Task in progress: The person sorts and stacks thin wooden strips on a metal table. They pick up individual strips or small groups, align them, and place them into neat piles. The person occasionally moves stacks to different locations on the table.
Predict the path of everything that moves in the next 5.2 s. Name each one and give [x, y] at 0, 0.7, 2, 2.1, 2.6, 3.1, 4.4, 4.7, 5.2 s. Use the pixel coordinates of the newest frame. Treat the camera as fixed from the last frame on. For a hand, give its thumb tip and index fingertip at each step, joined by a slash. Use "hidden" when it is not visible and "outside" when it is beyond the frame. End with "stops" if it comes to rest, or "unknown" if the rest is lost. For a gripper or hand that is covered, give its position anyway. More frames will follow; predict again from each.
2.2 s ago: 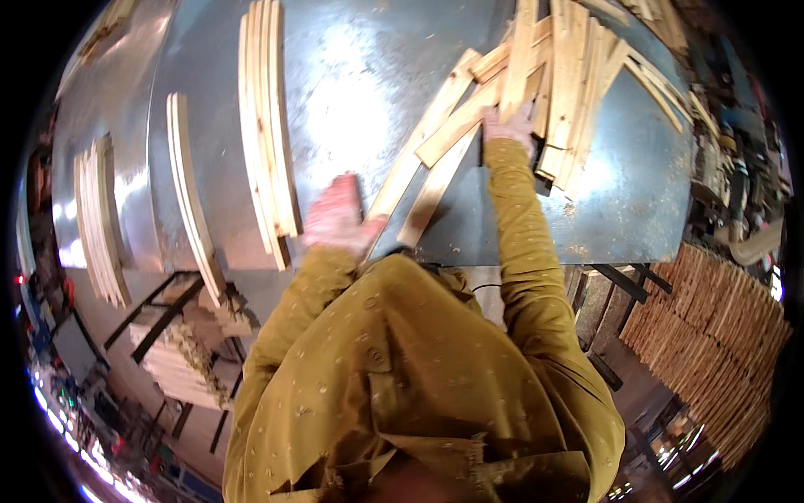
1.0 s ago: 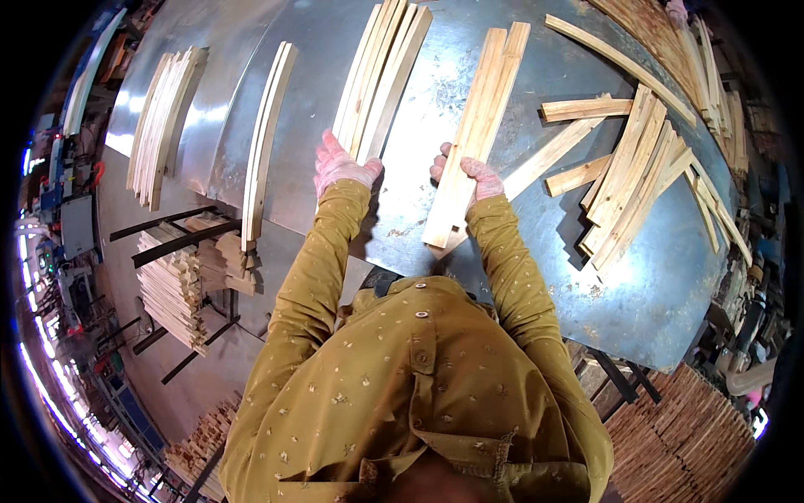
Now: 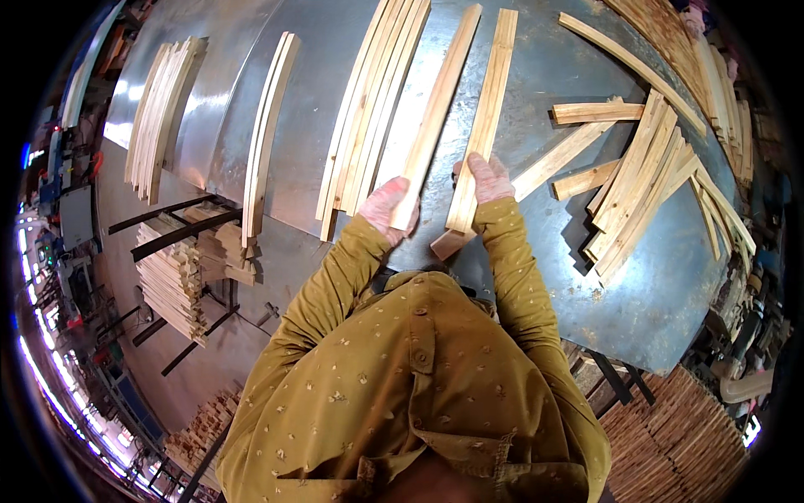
pale wooden strip: [436, 113] [395, 94] [373, 97] [373, 97] [373, 97] [373, 97] hidden hidden hidden
pale wooden strip: [486, 119] [410, 100] [387, 107] [387, 107] [387, 107] [387, 107] hidden hidden hidden
knotty wooden strip: [599, 113] [599, 113] [647, 135] [651, 151] [592, 182] [549, 170] [239, 152] stops
small bunch of wooden strips: [632, 163] [632, 163] [661, 198] [662, 206] [596, 184] [603, 185] [419, 107] [391, 114] [391, 114]
flat wooden strip: hidden hidden hidden hidden hidden hidden hidden [420, 97] [281, 135]
thin wooden strip: hidden hidden hidden hidden hidden hidden [433, 91] [460, 81] [421, 95]
left hand: [398, 182]/[417, 180] [371, 209]/[357, 189] [580, 145]/[569, 116] [580, 150]/[573, 137] [502, 207]/[507, 215] [451, 176]/[490, 198] [343, 165]/[310, 143] [413, 195]/[398, 155] [313, 189]/[305, 157]
right hand: [472, 155]/[466, 155] [392, 157]/[407, 152] [615, 256]/[618, 228] [619, 261]/[611, 229] [541, 246]/[551, 212] [549, 260]/[572, 225] [382, 194]/[387, 176] [425, 175]/[420, 164] [396, 181]/[420, 176]

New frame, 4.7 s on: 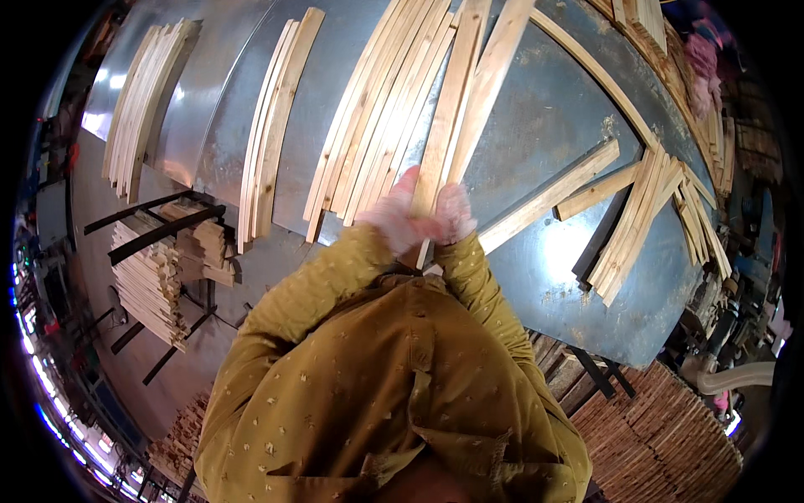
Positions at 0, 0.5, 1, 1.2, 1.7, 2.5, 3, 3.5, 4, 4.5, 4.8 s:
long wooden strip: [538, 204] [538, 204] [538, 204] [538, 204] [531, 202] [633, 353] [570, 373] [572, 360] [580, 365] stops
flat wooden strip: [447, 107] [295, 133] [274, 115] [274, 115] [274, 115] hidden hidden hidden hidden hidden hidden
thin wooden strip: [484, 94] [434, 100] [343, 110] [326, 186] [298, 91] hidden hidden hidden hidden hidden hidden
left hand: [429, 205]/[411, 162] [326, 195]/[317, 159] [369, 216]/[339, 160] [325, 206]/[310, 178] [288, 165]/[243, 139] [462, 198]/[460, 151] [517, 233]/[533, 204] [524, 261]/[537, 228] [528, 254]/[541, 230] [510, 263]/[526, 234] [514, 256]/[528, 227]
right hand: [442, 186]/[434, 173] [403, 187]/[425, 182] [422, 184]/[412, 145] [459, 164]/[458, 119] [487, 218]/[538, 217] [577, 348]/[592, 338] [550, 359]/[549, 367] [553, 342]/[551, 347] [561, 349]/[556, 353] [573, 340]/[567, 350] [572, 342]/[566, 347]

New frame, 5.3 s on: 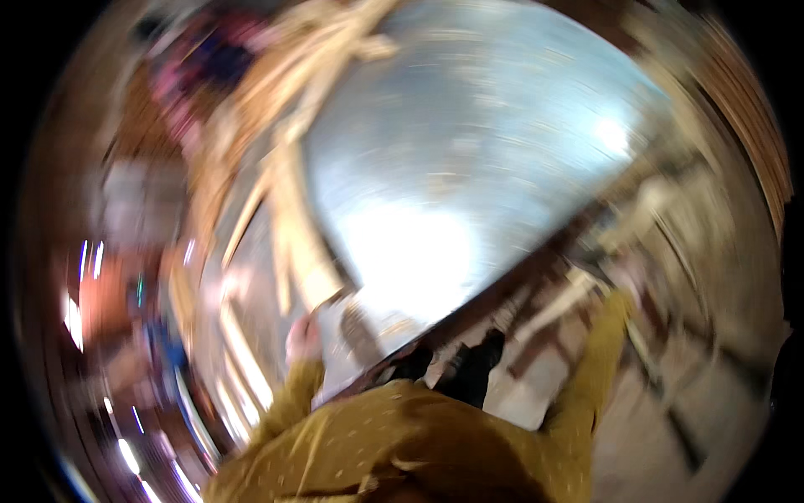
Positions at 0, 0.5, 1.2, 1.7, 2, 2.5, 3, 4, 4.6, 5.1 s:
tan wooden strip: [281, 270] [298, 246] [291, 295] [253, 332] [254, 341] [254, 341] [254, 341] [254, 341] hidden hidden
knotty wooden strip: hidden [296, 220] [293, 198] [283, 236] [288, 242] [285, 317] [271, 335] [260, 377] [247, 396] [249, 376]
wavy wooden strip: hidden [286, 229] [286, 229] [286, 229] [286, 229] [271, 251] [286, 262] [257, 375] [220, 394] [227, 334]
left hand: [313, 323]/[311, 316] [318, 306]/[290, 292] [303, 350]/[315, 342] [283, 370]/[265, 369] [288, 352]/[272, 346] [268, 316]/[282, 309] [244, 344]/[266, 330] [265, 403]/[264, 403] [240, 416]/[244, 404] [232, 388]/[236, 386]
right hand: [638, 254]/[650, 253] [342, 282]/[351, 227] [329, 255]/[327, 215] [323, 284]/[322, 246] [329, 291]/[322, 255] [309, 303]/[305, 271] [332, 308]/[337, 273] [202, 338]/[199, 342] [217, 359]/[222, 356] [222, 353]/[226, 342]

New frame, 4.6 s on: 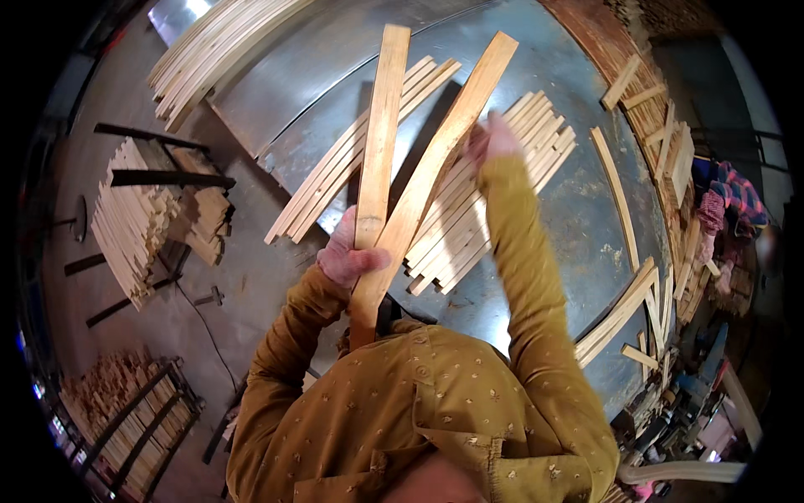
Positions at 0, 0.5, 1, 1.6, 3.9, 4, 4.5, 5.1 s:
knotty wooden strip: [376, 176] [389, 138] [545, 165] [611, 73] stops
wavy wooden strip: [427, 170] [534, 186] [558, 189] [626, 77] stops
long curved wooden strip: [618, 195] [618, 195] [618, 195] [618, 195] [583, 190] [578, 185] [569, 174] [564, 90]
left hand: [382, 255]/[386, 216] [434, 190]/[423, 177] [568, 238]/[555, 207] [541, 246]/[530, 229] [479, 266]/[470, 219] [478, 265]/[468, 219] [474, 249]/[471, 222] [433, 218]/[409, 186]
right hand: [475, 109]/[465, 103] [539, 213]/[536, 191] [501, 307]/[528, 283] [624, 160]/[627, 165] [567, 146]/[569, 136] [568, 133]/[570, 125] [604, 136]/[629, 133] [540, 89]/[546, 76]

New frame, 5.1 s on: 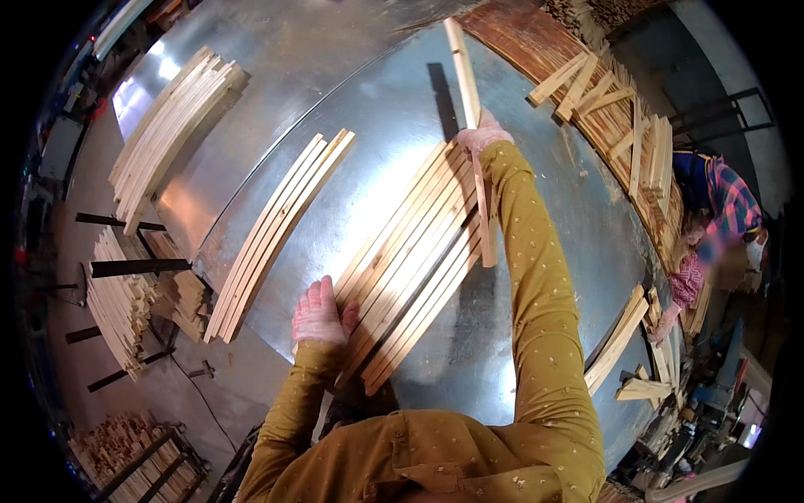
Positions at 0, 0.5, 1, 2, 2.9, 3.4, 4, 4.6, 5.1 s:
long curved wooden strip: [475, 132] [528, 124] [521, 325] outside [523, 485] [523, 485] hidden hidden hidden
pale wooden strip: [396, 233] [406, 220] [291, 220] hidden hidden [290, 256] stops
slender wooden strip: hidden hidden hidden [595, 375] [595, 375] [607, 366] [526, 313] [488, 321] [472, 305]
pair of wooden strips: [618, 340] [618, 340] [618, 340] [618, 340] [618, 340] [618, 340] [609, 350] [542, 337] [525, 343]
left hand: [354, 307]/[325, 278] [347, 316]/[342, 289] [262, 294]/[235, 265] [433, 359]/[437, 331] [522, 407]/[520, 388] [558, 398]/[552, 377] [464, 357]/[446, 341] [462, 375]/[448, 351] [429, 374]/[415, 344]
right hand: [462, 135]/[472, 116] [496, 119]/[502, 99] [505, 327]/[514, 296] outside [510, 490]/[507, 493] [530, 437]/[554, 426] [551, 388]/[569, 385] [477, 387]/[479, 365] [474, 386]/[468, 368]

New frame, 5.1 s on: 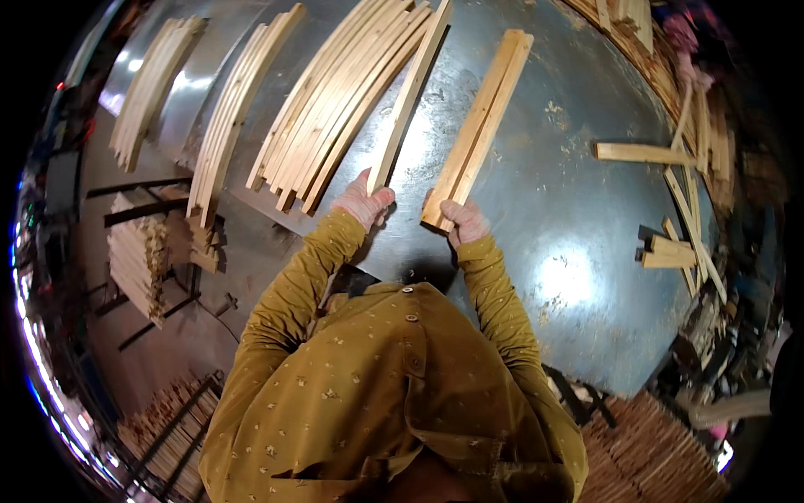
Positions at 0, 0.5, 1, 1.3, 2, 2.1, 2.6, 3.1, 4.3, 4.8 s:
slender wooden strip: [408, 98] [399, 273] [485, 271] [495, 270] [616, 246] [555, 197] [501, 144] [249, 97] hidden hidden
pair of wooden strips: [481, 128] [643, 162] [498, 230] [511, 239] [518, 157] [515, 144] [494, 131] [241, 101] hidden hidden
stack of aligned wooden strips: [232, 113] [232, 113] [232, 113] [232, 113] [232, 113] [232, 113] [232, 113] [239, 105] [148, 159] [115, 247]
left hand: [391, 195]/[378, 172] [331, 205]/[343, 198] [440, 201]/[447, 196] [451, 197]/[471, 180] [444, 210]/[431, 200] [450, 210]/[431, 198] [441, 210]/[414, 176] [250, 169]/[228, 154] [141, 189]/[141, 175] [113, 256]/[123, 258]
right hand: [447, 204]/[441, 189] [594, 279]/[600, 269] [536, 325]/[539, 301] [557, 310]/[559, 289] [560, 269]/[563, 269] [492, 246]/[500, 242] [474, 250]/[481, 230] [398, 178]/[415, 152] [153, 200]/[163, 156] [113, 254]/[116, 231]

